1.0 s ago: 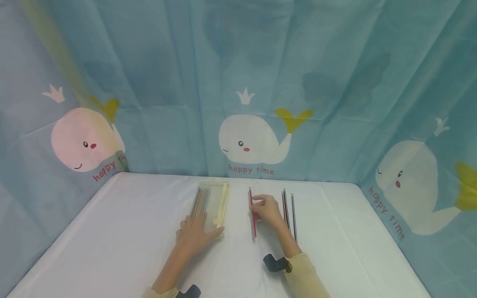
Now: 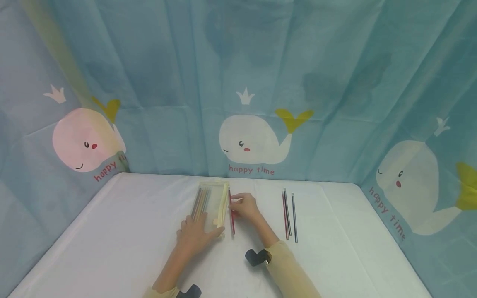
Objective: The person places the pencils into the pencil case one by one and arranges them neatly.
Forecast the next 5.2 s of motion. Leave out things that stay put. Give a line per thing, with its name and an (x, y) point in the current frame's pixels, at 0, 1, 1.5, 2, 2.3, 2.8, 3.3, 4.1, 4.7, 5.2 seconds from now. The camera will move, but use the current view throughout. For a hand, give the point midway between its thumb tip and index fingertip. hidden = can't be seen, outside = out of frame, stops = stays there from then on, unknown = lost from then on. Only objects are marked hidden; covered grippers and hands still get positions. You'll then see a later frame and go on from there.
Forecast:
right hand: (225, 204) (218, 201) (215, 203) (224, 204) (232, 203) (248, 203) (264, 198) (277, 198) (273, 202) (270, 209)

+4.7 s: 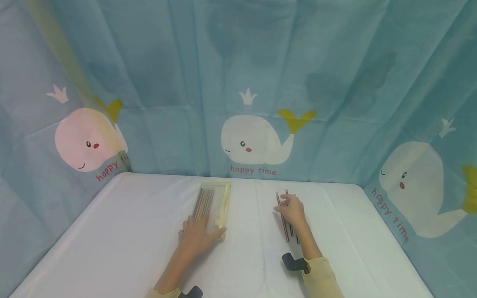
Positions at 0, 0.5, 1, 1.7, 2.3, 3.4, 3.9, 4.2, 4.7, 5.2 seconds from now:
red pencil: (282, 217) (279, 218) (275, 218) (277, 216) (271, 215) (251, 215) (238, 215) (232, 214) (226, 214) hidden
right hand: (275, 203) (272, 210) (270, 212) (271, 210) (267, 208) (246, 209) (232, 208) (225, 207) (221, 203) (218, 203)

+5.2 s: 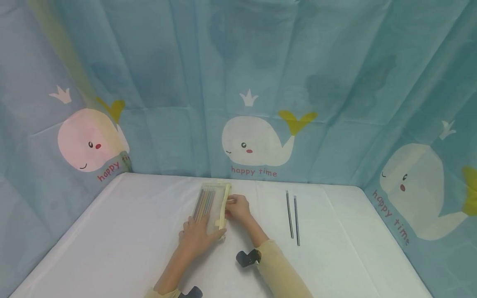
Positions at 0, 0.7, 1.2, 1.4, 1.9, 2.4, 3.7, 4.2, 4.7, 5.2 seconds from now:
right hand: (219, 204) (218, 205) (237, 203) (244, 202) (264, 201) (271, 201) (279, 207) stops

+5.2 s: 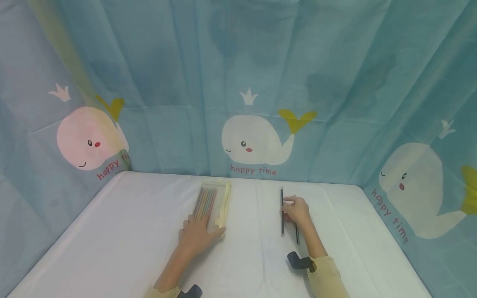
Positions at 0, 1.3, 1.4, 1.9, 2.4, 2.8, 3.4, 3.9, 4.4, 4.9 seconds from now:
dark green pencil: (282, 211) (264, 213) (262, 213) (254, 214) (245, 215) (238, 214) (231, 213) (226, 213) hidden hidden
right hand: (280, 205) (260, 206) (258, 207) (249, 208) (241, 209) (233, 208) (225, 207) (221, 205) stops

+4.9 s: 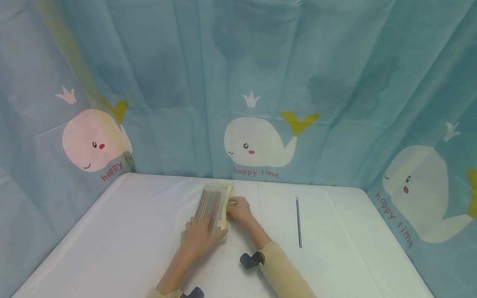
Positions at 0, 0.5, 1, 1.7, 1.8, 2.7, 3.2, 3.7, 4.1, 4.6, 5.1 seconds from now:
dark blue pencil: (299, 222) (299, 222) (299, 222) hidden hidden (299, 222) (297, 222) (295, 221) (290, 221) (278, 219) (268, 220)
right hand: (219, 207) (232, 208) (246, 206) (269, 198) (273, 197) (294, 203) (292, 213) (291, 212) (286, 210) (274, 208) (264, 208)

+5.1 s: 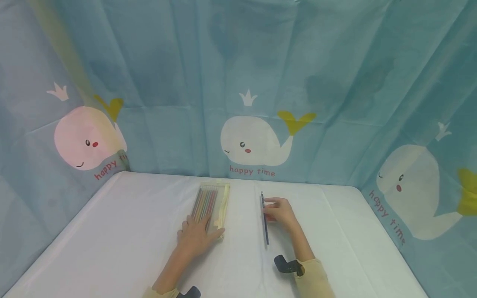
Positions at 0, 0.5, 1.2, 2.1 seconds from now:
dark blue pencil: (265, 219) (258, 218) (244, 215) (228, 212)
right hand: (260, 207) (253, 206) (239, 204) (223, 203)

